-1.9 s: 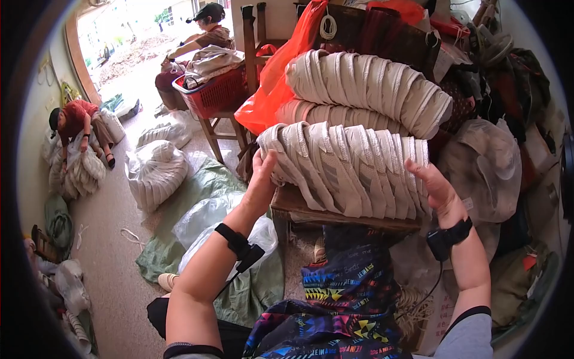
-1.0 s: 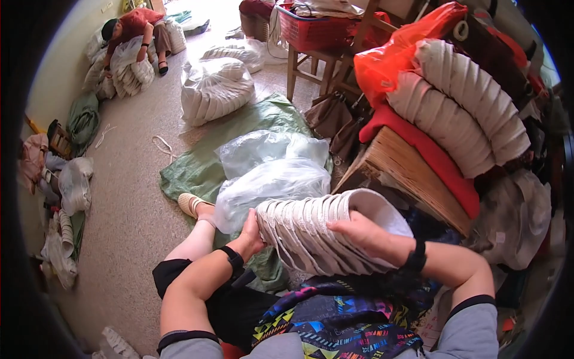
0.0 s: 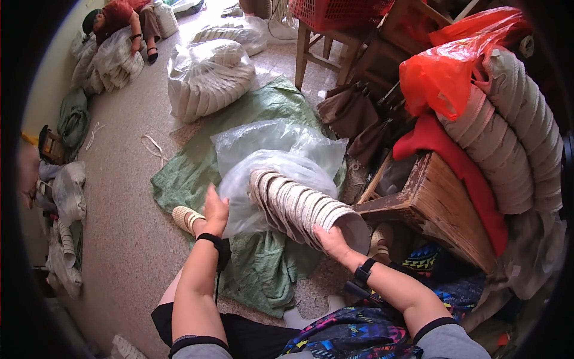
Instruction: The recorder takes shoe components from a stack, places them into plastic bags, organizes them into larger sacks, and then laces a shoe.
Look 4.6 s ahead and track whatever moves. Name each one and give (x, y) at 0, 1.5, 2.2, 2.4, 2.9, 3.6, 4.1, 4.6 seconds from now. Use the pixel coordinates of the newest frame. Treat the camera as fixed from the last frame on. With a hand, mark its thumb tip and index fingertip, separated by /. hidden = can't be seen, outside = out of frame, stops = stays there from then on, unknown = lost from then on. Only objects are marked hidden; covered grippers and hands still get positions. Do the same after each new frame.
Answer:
stack of white shoe uppers: (305, 211) (280, 195) (275, 192) (276, 194) (281, 208) stops
clear plastic bag: (274, 162) (276, 208) (278, 201) (279, 208) (277, 207) (266, 213) (271, 246) (285, 232)
left hand: (219, 191)/(214, 187) (300, 310)/(306, 305) (290, 283)/(278, 260) (288, 287)/(287, 275) (251, 216)/(254, 222) (164, 227)/(168, 226) (303, 280)/(296, 259) (233, 225)/(227, 214)
right hand: (315, 226)/(317, 217) (303, 197)/(291, 195) (303, 220)/(296, 219) (307, 211)/(300, 211) (326, 209)/(313, 213) (339, 221)/(334, 224) (355, 215)/(339, 208) (425, 262)/(414, 256)

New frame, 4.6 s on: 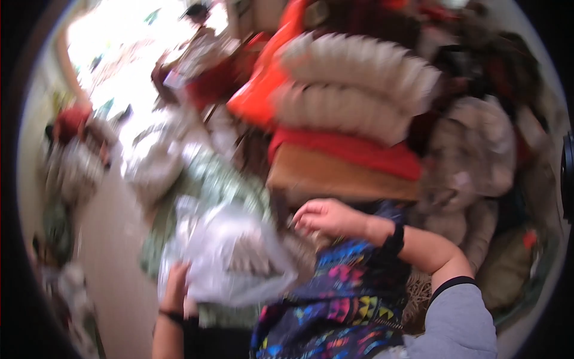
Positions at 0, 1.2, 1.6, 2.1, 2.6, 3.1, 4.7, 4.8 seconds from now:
stack of white shoe uppers: (359, 67) (362, 69) (359, 64) (305, 244) (267, 255) (237, 265) (227, 264) (226, 265)
clear plastic bag: (229, 253) (241, 259) (241, 259) (241, 259) (212, 236) (190, 246) (236, 259) (237, 258)
left hand: (191, 259)/(189, 257) (288, 53)/(292, 59) (229, 44)/(262, 47) (229, 244)/(248, 243) (215, 266)/(224, 266) (213, 276)/(194, 267) (244, 287)/(249, 291) (257, 294)/(257, 298)
right hand: (305, 217)/(300, 218) (383, 95)/(387, 76) (449, 125)/(444, 102) (299, 255)/(297, 242) (253, 257)/(257, 256) (250, 257)/(251, 260) (246, 254)/(247, 262) (247, 255)/(250, 266)

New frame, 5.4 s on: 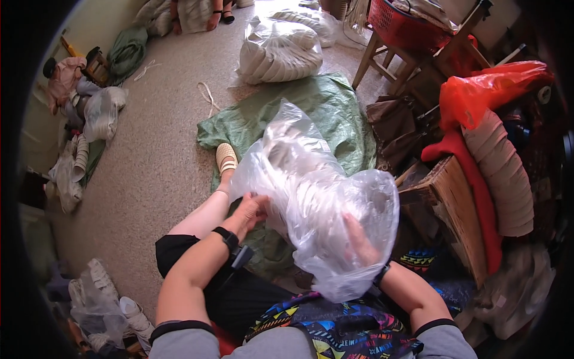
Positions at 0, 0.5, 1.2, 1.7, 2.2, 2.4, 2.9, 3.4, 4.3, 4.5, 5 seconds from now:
stack of white shoe uppers: (318, 208) (266, 168) (281, 171) (260, 156) stops
stack of white shoe uppers: (502, 171) (502, 171) (502, 171) (502, 171) (502, 171) (502, 171) (502, 176) (514, 184) (421, 276) (401, 266) (378, 210)
clear plastic bag: (314, 197) (285, 173) (301, 175) (291, 180) (299, 196) stops
left hand: (268, 197)/(259, 191) (295, 223)/(283, 205) (317, 252)/(316, 244) (196, 176)/(207, 173) (342, 176)/(351, 160) (416, 176)/(422, 161) (474, 132)/(457, 104) (485, 119)/(471, 118) (346, 247)/(359, 250) (335, 236)/(346, 237) (315, 151)/(303, 136)
right hand: (341, 213)/(327, 213) (290, 189)/(277, 190) (287, 191)/(277, 193) (345, 205)/(350, 204) (463, 246)/(468, 232) (516, 245)/(523, 243) (502, 225)/(504, 212) (523, 231)/(521, 221) (440, 281)/(434, 274) (407, 263)/(402, 262) (405, 220)/(396, 213)

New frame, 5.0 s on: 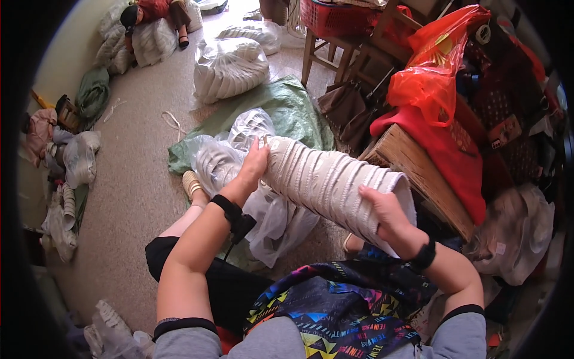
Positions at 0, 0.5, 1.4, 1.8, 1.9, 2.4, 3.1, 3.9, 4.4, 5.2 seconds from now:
stack of white shoe uppers: (336, 187) (318, 182) (319, 182) (343, 214) (345, 212) (326, 192) (324, 190) (321, 186) (280, 160) (254, 161)
clear plastic bag: (260, 202) (244, 186) (245, 175) (251, 173) (250, 174) (243, 175) (248, 172) (241, 168) (238, 177) (254, 183)
left hand: (268, 148)/(257, 138) (272, 200)/(250, 163) (259, 134)/(266, 142) (277, 175)/(287, 181) (274, 175)/(287, 181) (254, 184)/(254, 187) (236, 147)/(243, 147) (259, 181)/(252, 190) (240, 130)/(247, 121) (290, 236)/(297, 225)
right hand: (362, 188)/(355, 185) (343, 185)/(338, 182) (346, 190)/(341, 187) (366, 205)/(358, 199) (362, 207)/(356, 201) (333, 204)/(335, 197) (335, 207)/(336, 200) (331, 202)/(330, 193) (268, 178)/(267, 170) (240, 186)/(236, 185)

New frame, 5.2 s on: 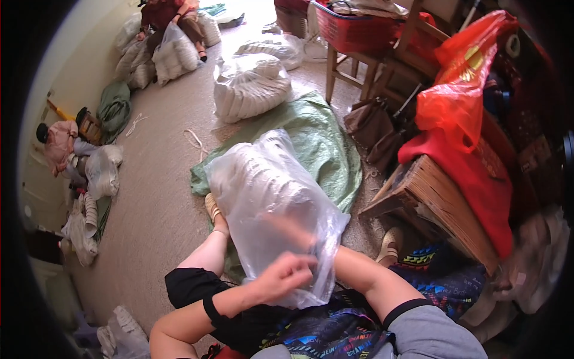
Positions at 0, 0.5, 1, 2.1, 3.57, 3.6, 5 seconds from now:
clear plastic bag: (274, 215) (278, 210) (276, 212) (282, 222) (286, 249) (286, 265) (351, 288)
left hand: (308, 275)/(316, 263) (282, 229)/(284, 210) (249, 245)/(235, 241) (279, 285)/(288, 290) (121, 225)/(135, 225) (111, 230)/(123, 235) (149, 189)/(171, 196)
right hand: (260, 216)/(256, 214) (324, 238)/(331, 230) (338, 227)/(341, 223) (342, 233)/(341, 232) (467, 172)/(467, 166) (486, 161)/(485, 151) (460, 258)/(465, 243)

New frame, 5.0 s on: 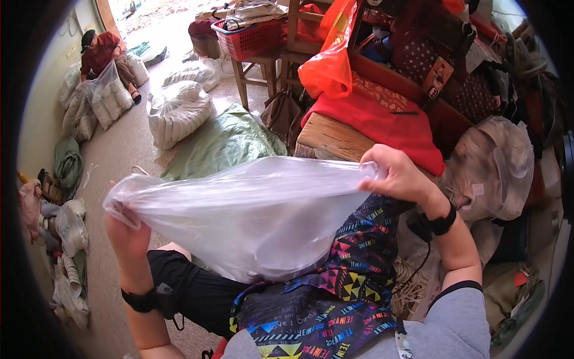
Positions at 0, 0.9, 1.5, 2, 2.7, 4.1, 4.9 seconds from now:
clear plastic bag: (256, 215) (274, 202) (275, 226) (273, 214) (268, 188) (297, 217) (256, 215)
left hand: (111, 184)/(125, 181) (209, 138)/(206, 121) (233, 147)/(250, 132) (291, 210)/(296, 206) (239, 187)/(250, 182) (296, 189)/(297, 186) (278, 227)/(279, 218)
right hand: (367, 177)/(369, 164) (354, 101)/(341, 110) (268, 190)/(259, 198) (275, 141)/(261, 140) (293, 212)/(287, 195) (298, 224)/(291, 208) (257, 230)/(255, 221)

